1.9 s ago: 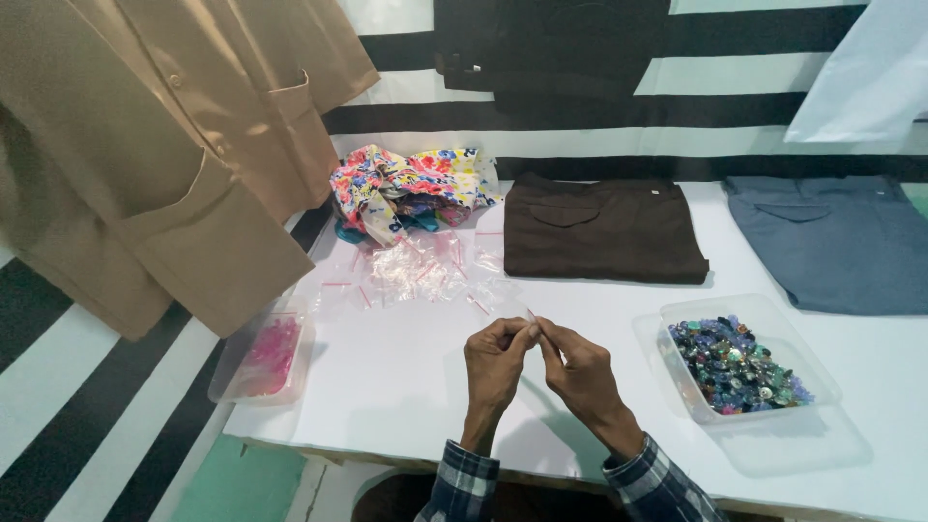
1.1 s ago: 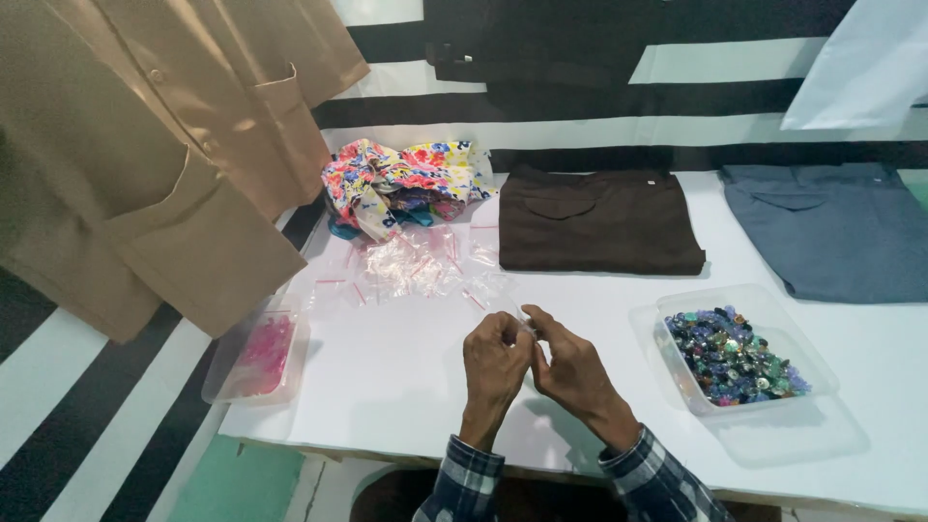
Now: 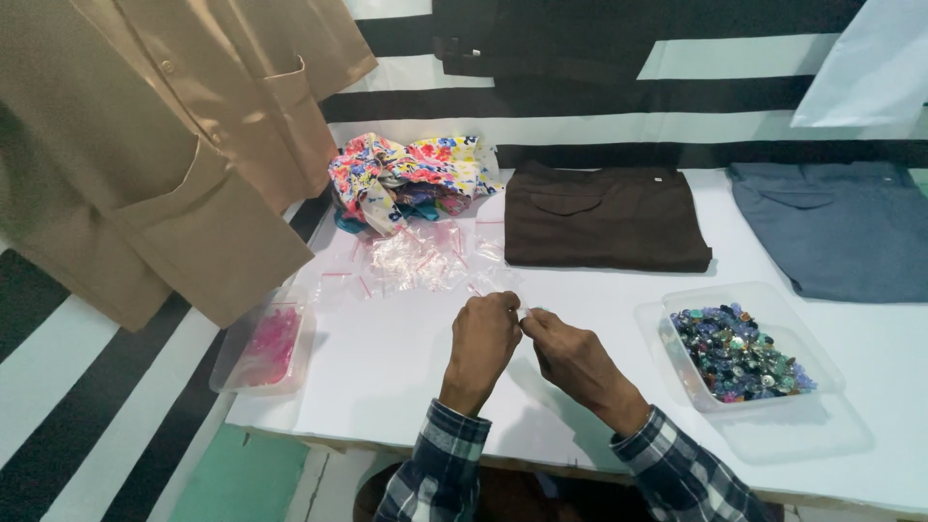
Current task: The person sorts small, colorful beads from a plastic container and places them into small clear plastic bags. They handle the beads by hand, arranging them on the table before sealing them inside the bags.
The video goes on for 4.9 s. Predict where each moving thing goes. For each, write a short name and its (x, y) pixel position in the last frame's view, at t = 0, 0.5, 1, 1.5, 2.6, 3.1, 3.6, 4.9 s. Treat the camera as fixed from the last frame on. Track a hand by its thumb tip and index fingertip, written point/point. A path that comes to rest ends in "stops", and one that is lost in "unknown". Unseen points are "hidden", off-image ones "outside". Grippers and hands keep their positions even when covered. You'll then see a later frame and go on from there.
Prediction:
small clear zip bag: (522, 315) (521, 310) (516, 320) (512, 314) (513, 319) (507, 317) (510, 319) (503, 314)
left hand: (506, 321)/(514, 311) (505, 314)/(511, 297) (512, 312)/(510, 309) (506, 305)/(512, 298) (497, 304)/(505, 303) (493, 301)/(500, 294) stops
right hand: (542, 333)/(525, 326) (535, 336)/(525, 327) (527, 332)/(516, 313) (528, 317)/(523, 309) (553, 334)/(548, 323) (552, 329)/(549, 318) (525, 313)/(516, 301) (550, 324)/(547, 312)

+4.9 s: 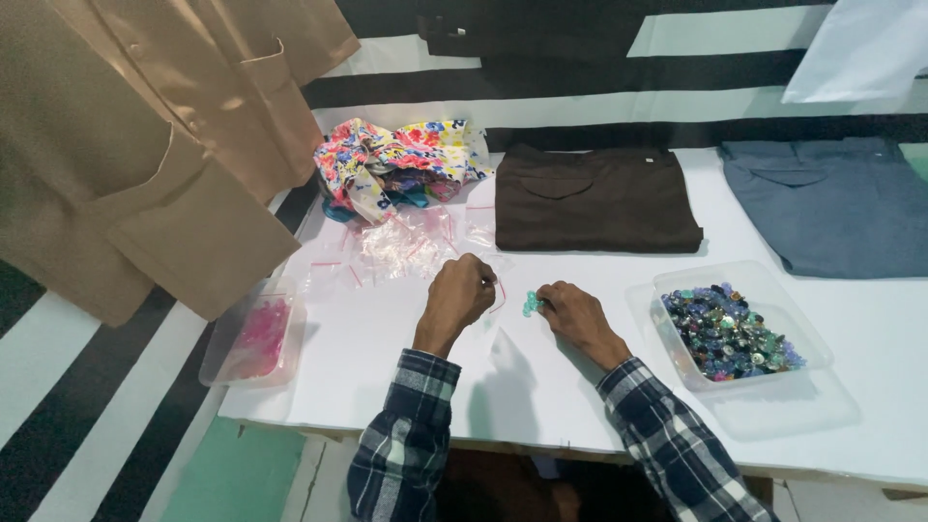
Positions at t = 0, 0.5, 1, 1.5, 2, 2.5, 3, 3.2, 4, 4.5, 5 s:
right hand: (543, 310)/(540, 298) (532, 289)/(530, 282) (509, 298)/(498, 287) (505, 294)/(492, 286) (533, 315)/(526, 307) (533, 301)/(527, 286) (515, 298)/(504, 287) (509, 292)/(497, 285) (541, 306)/(534, 293) (536, 294)/(529, 282) (514, 297)/(505, 291)

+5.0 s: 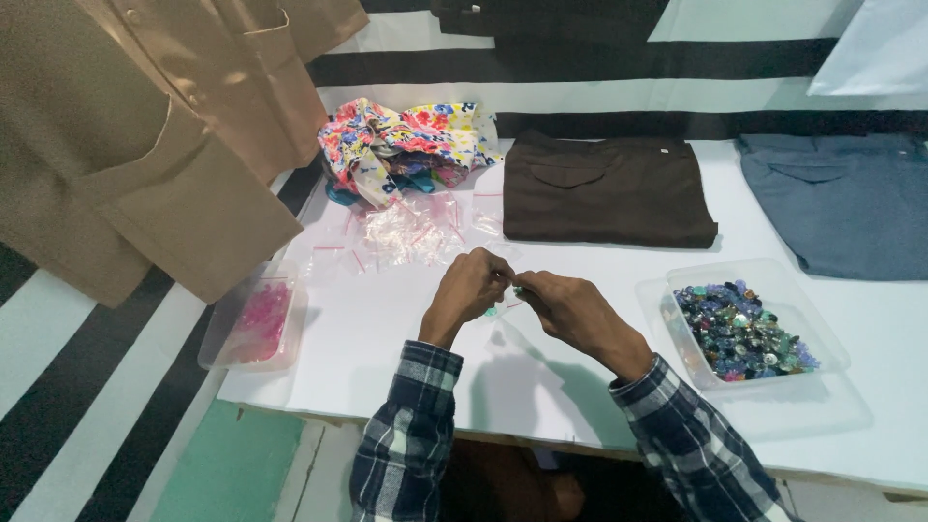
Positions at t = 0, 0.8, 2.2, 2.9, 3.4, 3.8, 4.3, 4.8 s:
left hand: (504, 284)/(513, 286) (484, 279)/(494, 277) (497, 288)/(510, 288) (485, 285)/(494, 285) (487, 285)/(497, 283) (491, 286)/(501, 288) (492, 286)/(504, 287) (486, 292)/(496, 289)
right hand: (524, 292)/(515, 286) (562, 286)/(553, 277) (515, 292)/(502, 284) (538, 302)/(534, 289) (533, 294)/(528, 291) (509, 295)/(500, 281) (515, 287)/(504, 277) (539, 290)/(531, 279)

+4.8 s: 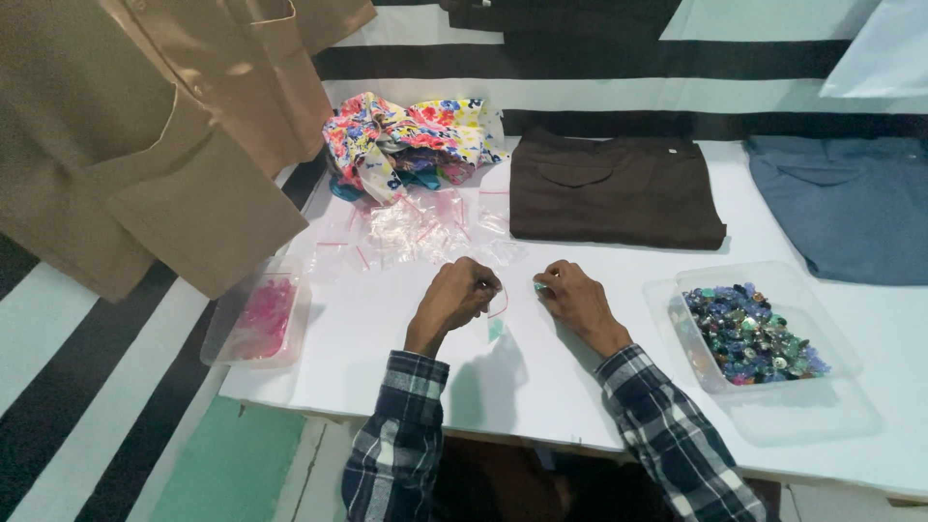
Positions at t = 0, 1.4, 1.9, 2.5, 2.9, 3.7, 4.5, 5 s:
small clear zip bag: (496, 313) (496, 315) (496, 315) (503, 315) (514, 318) (529, 315) (542, 320) (539, 320)
small teal beads: (539, 287) (496, 331) (497, 331) (503, 329) (522, 329) (531, 328) (541, 334) (539, 333)
left hand: (490, 294)/(500, 291) (490, 294)/(500, 294) (490, 293)/(500, 291) (498, 294)/(508, 293) (511, 300)/(519, 294) (527, 289)/(526, 288) (536, 288)/(536, 293) (533, 289)/(534, 292)
right hand: (542, 293)/(535, 281) (550, 285)/(549, 272) (525, 291)/(524, 282) (519, 300)/(517, 274) (520, 313)/(514, 286) (531, 287)/(529, 281) stops

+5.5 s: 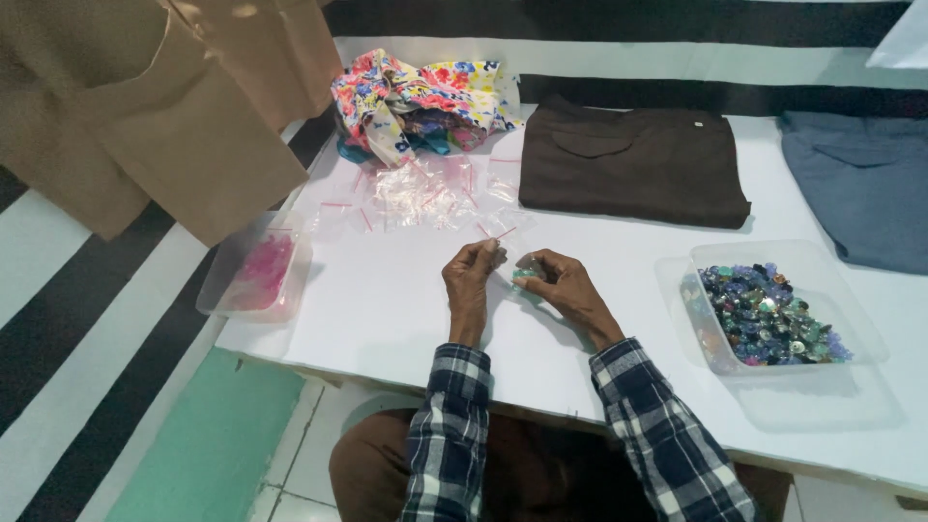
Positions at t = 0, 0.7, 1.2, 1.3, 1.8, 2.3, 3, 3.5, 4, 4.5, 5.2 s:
small clear zip bag: (515, 268) (532, 260) (529, 271) (530, 273) (535, 280) (532, 282) (528, 277) (528, 286) (532, 292) stops
small teal beads: (523, 276) (543, 262) (538, 272) (537, 274) (542, 281) (540, 283) (540, 274) (539, 289) (542, 292) (549, 295) (538, 295)
left hand: (496, 241)/(498, 242) (515, 257)/(511, 247) (528, 272)/(508, 245) (532, 279)/(506, 245) (529, 273)/(510, 250) (536, 288)/(510, 252) (508, 261)/(506, 253) (533, 277)/(512, 259) (515, 276)/(522, 274) (510, 275)/(510, 273) (514, 291)/(509, 282)
right hand: (517, 282)/(519, 264) (549, 252)/(545, 244) (550, 264)/(548, 255) (549, 266)/(545, 256) (553, 272)/(552, 263) (551, 279)/(552, 269) (558, 274)/(558, 254) (549, 283)/(549, 270) (555, 287)/(553, 281) (566, 286)/(565, 283) (557, 296)/(557, 281)

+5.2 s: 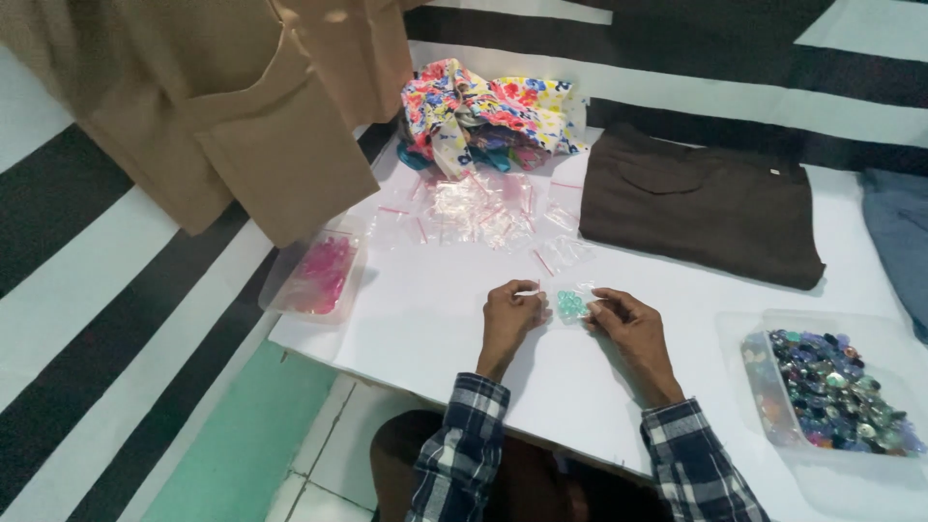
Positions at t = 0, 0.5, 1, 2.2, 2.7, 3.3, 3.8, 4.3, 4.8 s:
small clear zip bag: (566, 304) (531, 305) (322, 285) (303, 294) (301, 288) hidden hidden hidden hidden
small teal beads: (571, 304) (543, 304) (345, 273) hidden hidden hidden hidden hidden hidden
left hand: (546, 297)/(541, 287) (511, 312)/(510, 300) (328, 305)/(304, 299) (301, 321)/(319, 310) (380, 316)/(384, 297) (647, 350)/(665, 326) (861, 414)/(883, 407) (833, 410)/(865, 394) (876, 407)/(894, 394)
right hand: (591, 309)/(593, 294) (562, 309)/(565, 293) (362, 258)/(359, 245) (332, 293)/(297, 273) (401, 270)/(401, 245) (679, 325)/(683, 302) outside (924, 417)/(895, 399) (924, 422)/(891, 403)

